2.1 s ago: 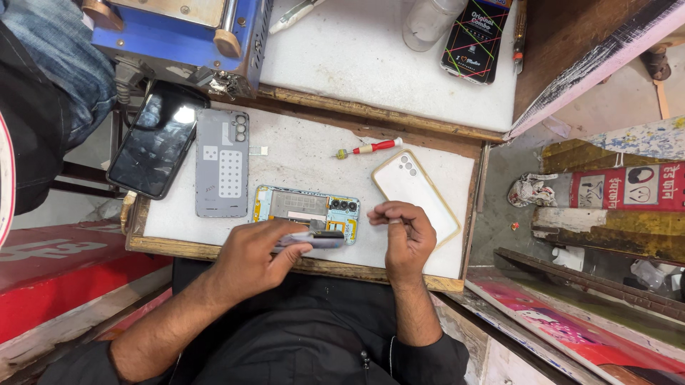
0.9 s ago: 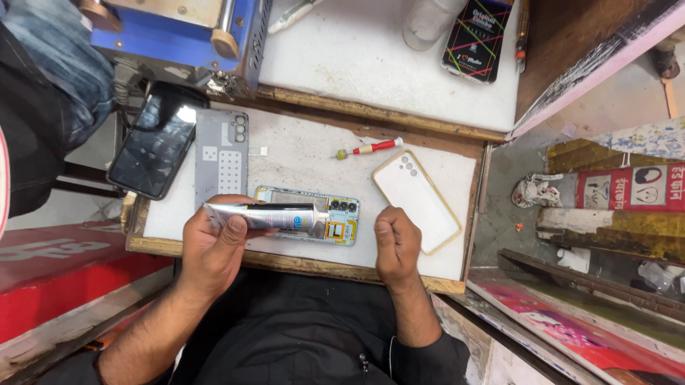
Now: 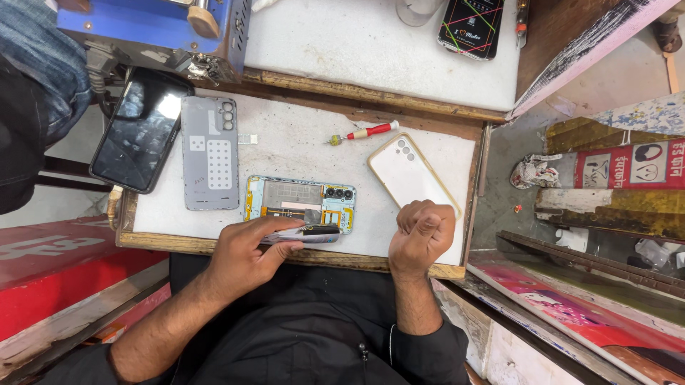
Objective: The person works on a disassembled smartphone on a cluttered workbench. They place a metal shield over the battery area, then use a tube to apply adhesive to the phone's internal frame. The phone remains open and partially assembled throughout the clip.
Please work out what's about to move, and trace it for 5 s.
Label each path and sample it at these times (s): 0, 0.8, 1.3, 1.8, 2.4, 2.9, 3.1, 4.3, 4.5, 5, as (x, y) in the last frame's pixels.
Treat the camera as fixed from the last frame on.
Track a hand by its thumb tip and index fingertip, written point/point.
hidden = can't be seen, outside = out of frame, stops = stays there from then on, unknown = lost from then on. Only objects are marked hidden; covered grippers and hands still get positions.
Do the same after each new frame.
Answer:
silver adhesive tube: (303, 234) (305, 233) (306, 233) (309, 234) (312, 233) (312, 234) (313, 233) (286, 234) (282, 234) (275, 231)
left hand: (300, 247)/(298, 225) (300, 244)/(299, 224) (301, 243)/(301, 224) (302, 242)/(303, 224) (302, 241)/(304, 224) (298, 241)/(302, 225) (296, 241)/(303, 225) (277, 238)/(276, 224) (273, 239)/(270, 225) (266, 237)/(260, 221)
right hand: (432, 218)/(420, 218) (433, 217)/(417, 215) (427, 211)/(420, 208) (425, 211)/(415, 210) (425, 211)/(413, 214) (425, 213)/(412, 218) (424, 212)/(414, 214) (421, 208)/(411, 206) (421, 208)/(411, 206) (423, 207)/(416, 201)

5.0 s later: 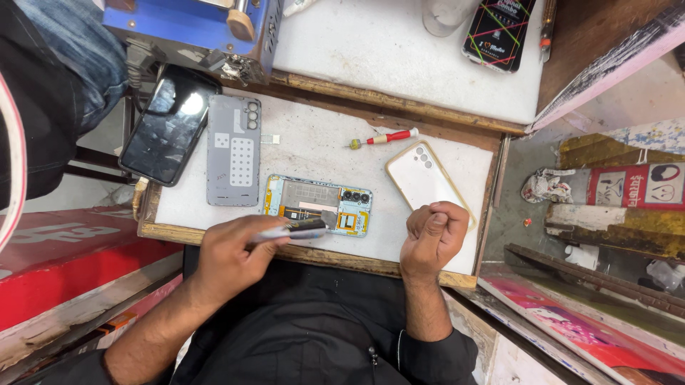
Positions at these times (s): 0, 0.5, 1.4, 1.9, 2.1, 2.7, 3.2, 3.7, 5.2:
silver adhesive tube: (291, 231) (335, 218) (396, 167) (392, 174) (403, 171) (417, 138) (394, 170) stops
left hand: (282, 236)/(278, 220) (302, 209)/(325, 212) (310, 12)/outside outside outside/(375, 1) (408, 180)/(413, 167) (392, 157)/(399, 136) (396, 166)/(404, 139) (394, 173)/(402, 152)
right hand: (439, 215)/(431, 209) (365, 237)/(369, 200) (380, 180)/(395, 136) (370, 184)/(386, 135) (392, 178)/(398, 136) (453, 144)/(434, 122) (372, 176)/(388, 144) (369, 176)/(387, 149) (368, 175)/(382, 155)

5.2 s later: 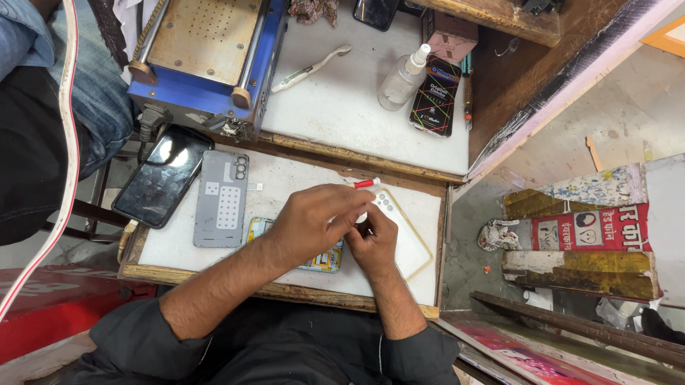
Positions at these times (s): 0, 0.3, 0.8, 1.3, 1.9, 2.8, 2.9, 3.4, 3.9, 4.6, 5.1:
silver adhesive tube: (361, 217) (361, 214) (356, 217) (366, 217) (357, 223) (343, 224) (343, 224) (284, 221) (305, 262) stops
small black nozzle cap: hidden hidden hidden (315, 186) (300, 186) stops
left hand: (361, 212)/(367, 195) (358, 214)/(366, 198) (339, 177)/(341, 170) (318, 179)/(317, 171) (344, 230)/(348, 225) (334, 234)/(328, 230) (334, 233)/(328, 230) (274, 219)/(276, 207) (302, 269)/(301, 251) (296, 269)/(297, 254) (296, 268)/(298, 254)
right hand: (339, 219)/(351, 203) (345, 217)/(353, 197) (339, 222)/(351, 203) (351, 225)/(358, 203) (386, 233)/(361, 200) (355, 228)/(351, 209) (355, 228)/(351, 209) (358, 225)/(361, 190) (407, 208)/(410, 201) (418, 208)/(418, 202) (417, 208)/(417, 202)

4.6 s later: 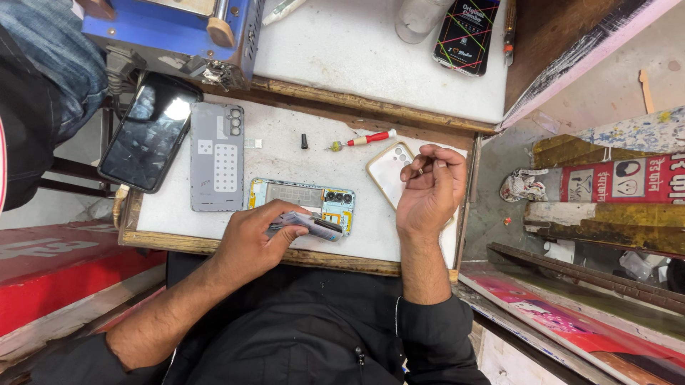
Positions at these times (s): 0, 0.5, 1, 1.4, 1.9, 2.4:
silver adhesive tube: (308, 226) (309, 224) (300, 226) (290, 226) (284, 227) (280, 228)
left hand: (304, 231)/(304, 215) (303, 230)/(305, 215) (296, 230)/(296, 217) (284, 227)/(284, 214) (278, 228)/(280, 216) (271, 226)/(271, 216)

